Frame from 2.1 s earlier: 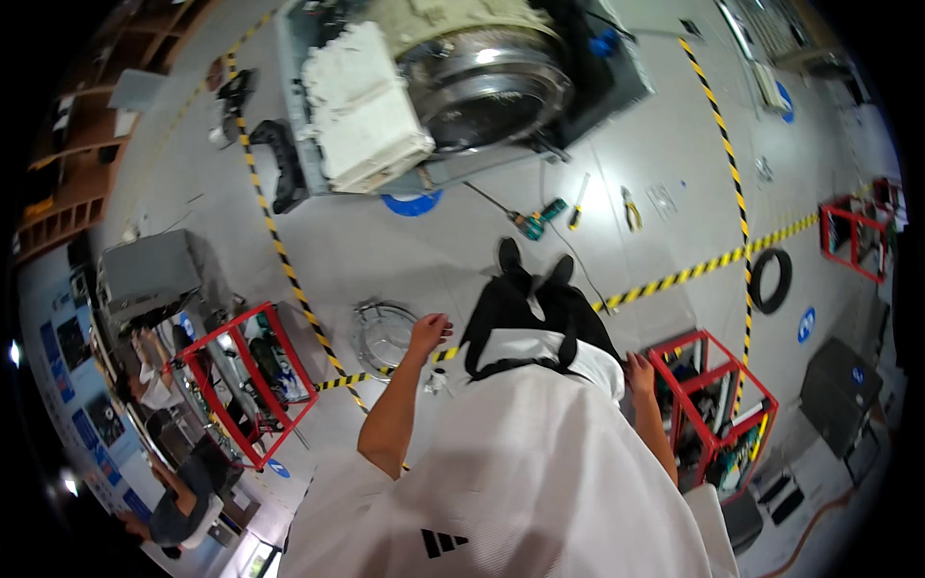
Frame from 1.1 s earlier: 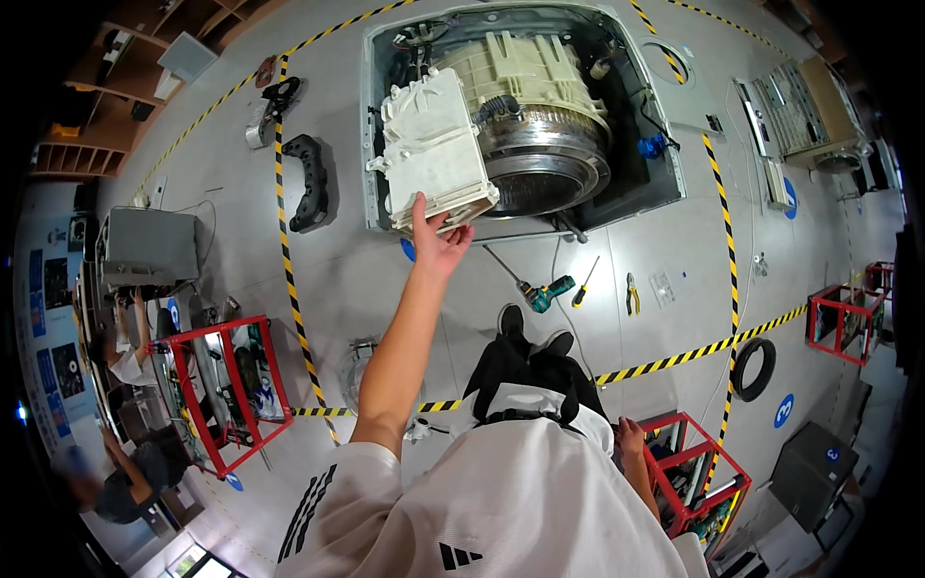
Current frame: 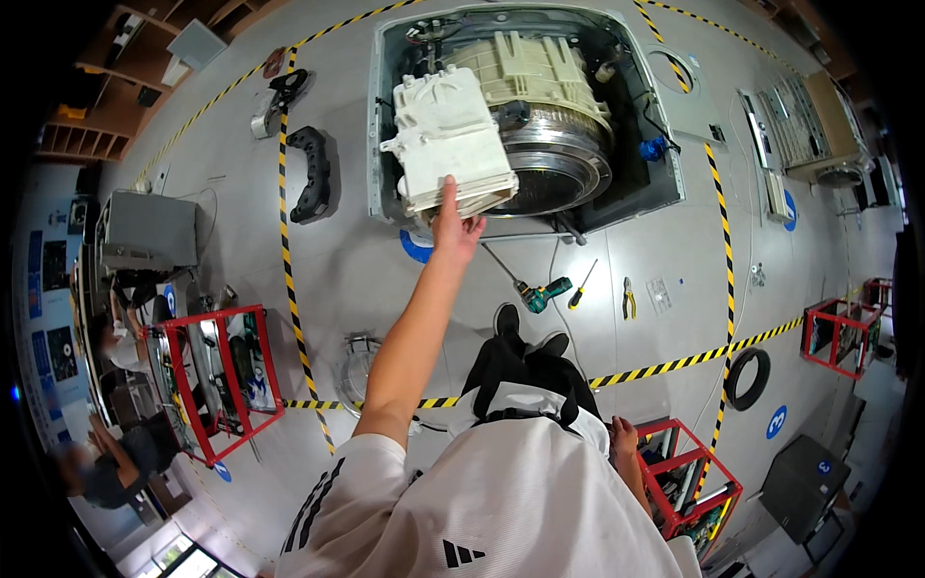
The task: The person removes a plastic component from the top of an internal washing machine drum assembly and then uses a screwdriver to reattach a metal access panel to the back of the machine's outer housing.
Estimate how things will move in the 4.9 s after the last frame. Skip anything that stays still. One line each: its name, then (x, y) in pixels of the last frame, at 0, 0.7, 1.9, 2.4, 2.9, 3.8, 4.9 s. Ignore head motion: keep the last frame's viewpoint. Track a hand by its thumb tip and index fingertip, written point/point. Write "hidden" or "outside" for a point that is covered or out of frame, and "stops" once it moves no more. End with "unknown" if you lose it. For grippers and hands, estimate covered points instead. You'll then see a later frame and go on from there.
left hand: (447, 179)/(464, 196) (473, 173)/(478, 190) (429, 202)/(445, 209) (430, 202)/(445, 212) (423, 241)/(436, 248) (416, 156)/(379, 128) (415, 162)/(379, 131)
right hand: (616, 417)/(611, 416) (627, 413)/(622, 413) (612, 415)/(608, 415) (615, 411)/(611, 411) (625, 375)/(621, 378) (425, 54)/(415, 34) (423, 56)/(416, 42)

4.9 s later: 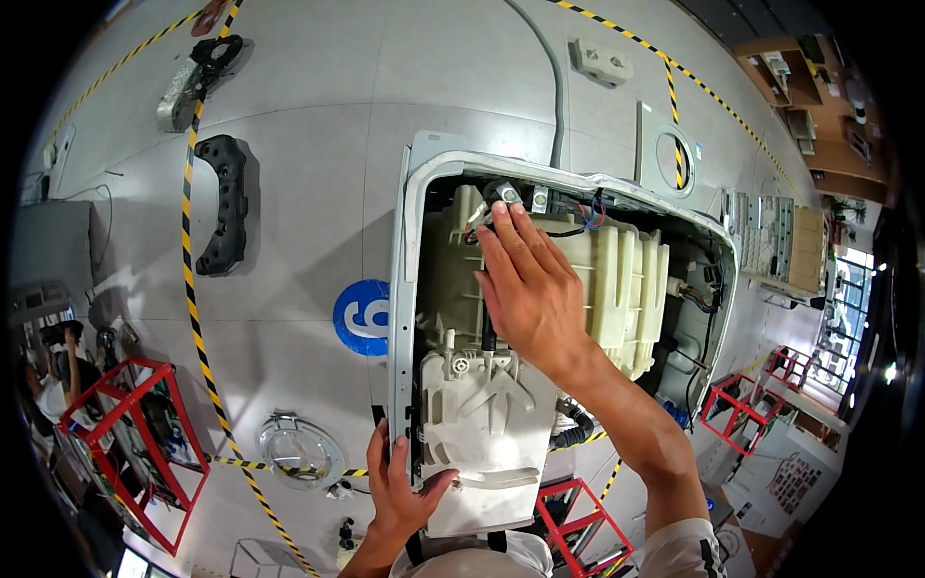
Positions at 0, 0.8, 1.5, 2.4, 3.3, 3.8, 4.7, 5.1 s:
left hand: (452, 473)/(402, 438) (447, 474)/(423, 442) (450, 482)/(424, 452) (444, 483)/(418, 454) (429, 477)/(413, 454) (404, 507)/(393, 492) (411, 511)/(395, 488) (415, 508)/(406, 487)
right hand: (492, 268)/(492, 232) (494, 235)/(492, 202) (490, 236)/(484, 215) (494, 241)/(484, 211) (659, 157)/(658, 147) (636, 170)/(633, 172) (638, 170)/(634, 172) (636, 162)/(635, 171)

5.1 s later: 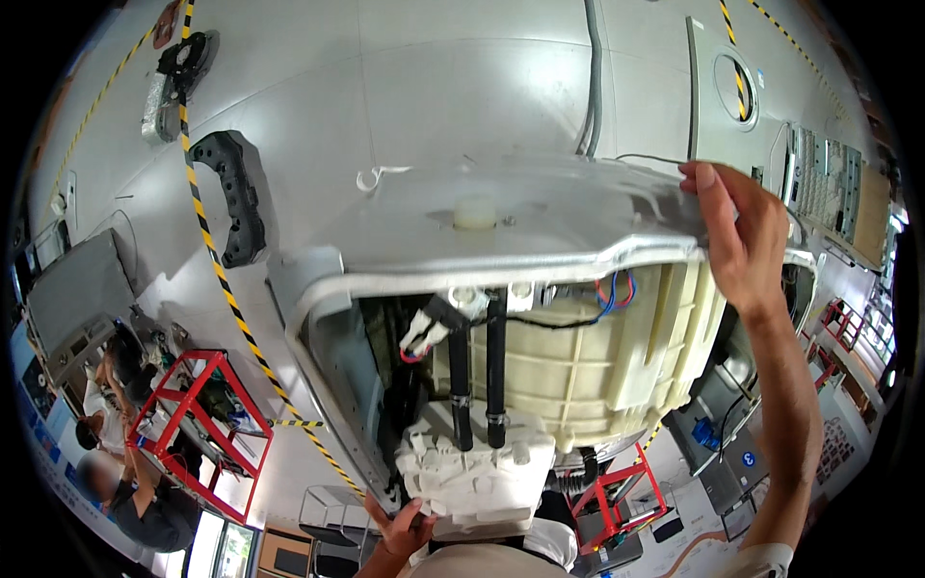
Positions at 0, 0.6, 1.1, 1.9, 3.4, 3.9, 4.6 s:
left hand: (431, 516)/(419, 503) (434, 494)/(417, 482) (431, 494)/(415, 484) (458, 442)/(476, 439) (460, 370)/(470, 370) (474, 374)/(485, 374) (459, 442)/(490, 430)
right hand: (704, 171)/(700, 172) (736, 147)/(755, 101) (607, 456)/(624, 435) (514, 429)/(524, 384) (489, 439)/(508, 390) (495, 431)/(512, 397) (490, 432)/(506, 377)

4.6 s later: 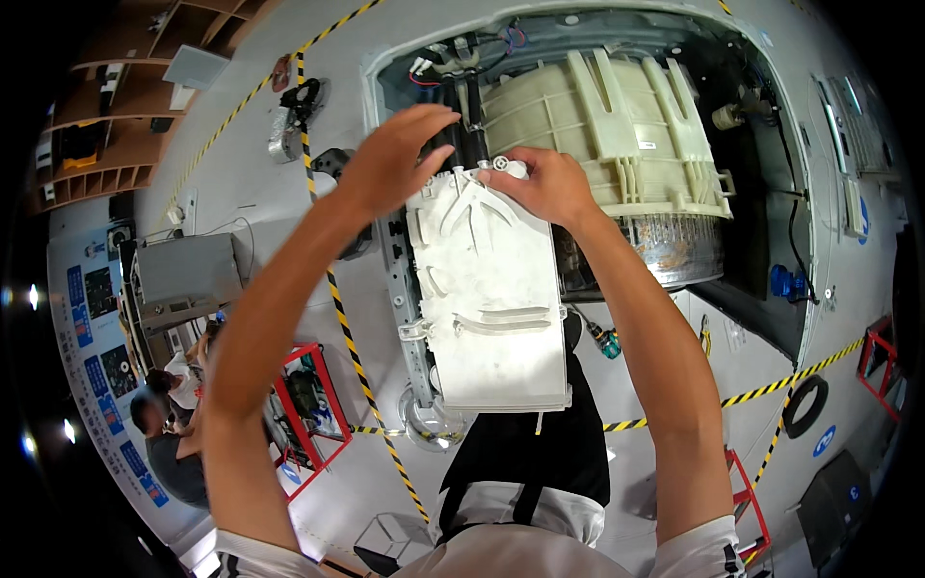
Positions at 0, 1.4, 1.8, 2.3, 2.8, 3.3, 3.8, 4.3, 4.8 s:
left hand: (444, 151)/(456, 117) (483, 156)/(472, 164) (447, 117)/(457, 119) (452, 93)/(467, 105) (456, 101)/(469, 102) (451, 92)/(462, 98) (470, 78)/(470, 83) stops
right hand: (485, 181)/(509, 169) (518, 197)/(533, 183) (511, 197)/(523, 180) (498, 193)/(515, 180) (505, 197)/(518, 182) (525, 135)/(525, 150) (487, 93)/(493, 107) (482, 102)/(488, 110) (480, 102)/(486, 110)

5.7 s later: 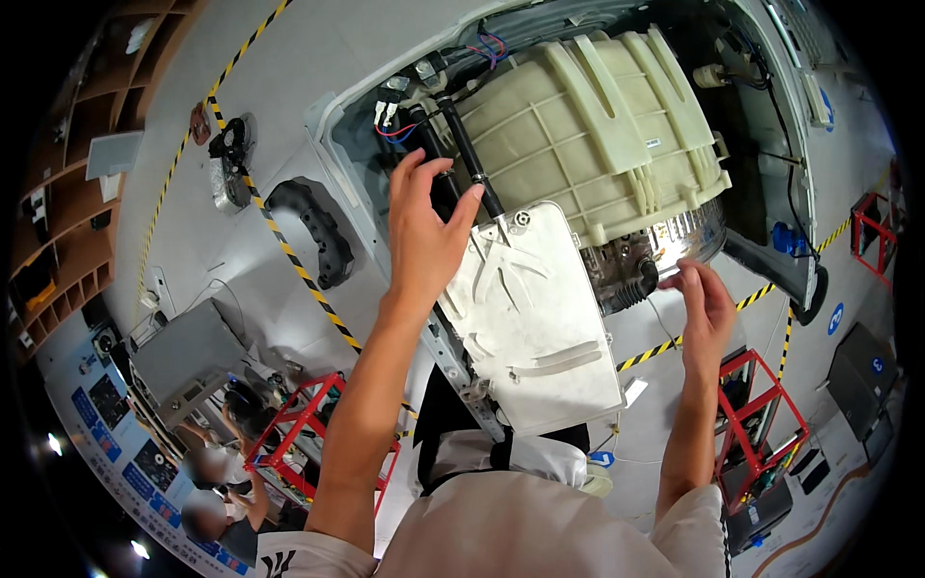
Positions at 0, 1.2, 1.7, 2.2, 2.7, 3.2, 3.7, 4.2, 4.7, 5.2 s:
white plastic detergent dispenser housing: (528, 316) (529, 323) (606, 317) (617, 316) (593, 385) (588, 446) (517, 457) (471, 437) (412, 472) (348, 471)
left hand: (476, 192)/(447, 166) (427, 364)/(425, 349) (469, 412)/(467, 399) (531, 424)/(519, 387) (542, 447)/(522, 375) (460, 483)/(487, 418) (378, 473)/(399, 417) (313, 437)/(368, 400) (252, 464)/(292, 413) (224, 476)/(249, 423)
right hand: (688, 272)/(677, 262) (602, 397)/(613, 362) (706, 372)/(710, 341) (727, 353)/(708, 331) (707, 384)/(687, 359) (716, 446)/(682, 405) (599, 504)/(606, 445) (531, 535)/(572, 469) outside/(514, 548) outside

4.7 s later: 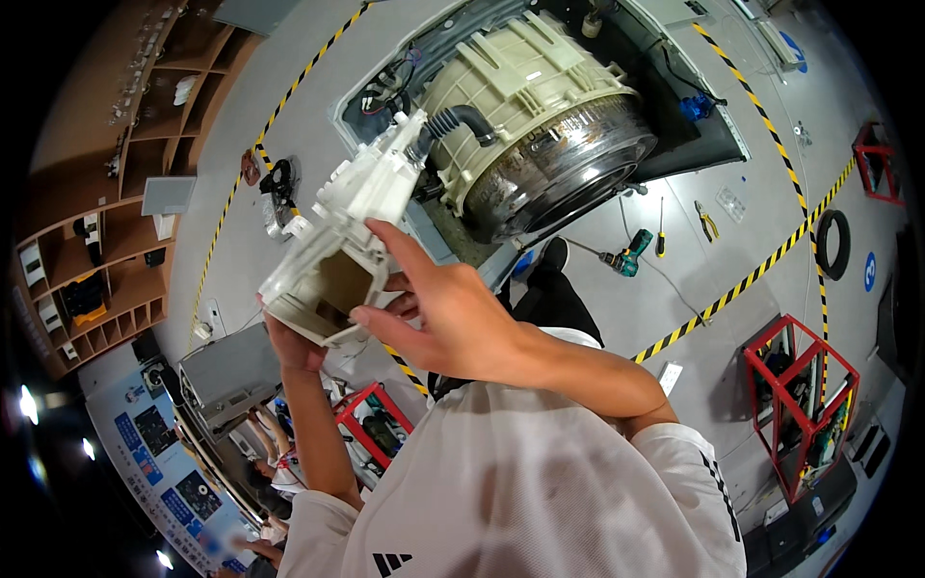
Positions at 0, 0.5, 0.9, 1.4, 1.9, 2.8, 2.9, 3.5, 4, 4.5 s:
white plastic detergent dispenser housing: (347, 234) (308, 218) (320, 231) (377, 235) (454, 247) (493, 248) (489, 241) stops
left hand: (259, 298)/(298, 266) (236, 310)/(267, 280) (283, 319)/(293, 286) (346, 338)/(332, 300) (449, 330)/(418, 297) (471, 308)/(445, 287) (467, 307)/(443, 289) (494, 354)/(471, 346) (559, 347)/(552, 344) (624, 335)/(616, 328)
right hand: (373, 323)/(379, 230) (300, 315)/(306, 212) (366, 316)/(371, 217) (422, 325)/(434, 243) (515, 299)/(550, 255) (555, 298)/(574, 250) (563, 304)/(580, 258) (688, 390)/(688, 387) (688, 348)/(688, 342) (687, 304)/(686, 299)

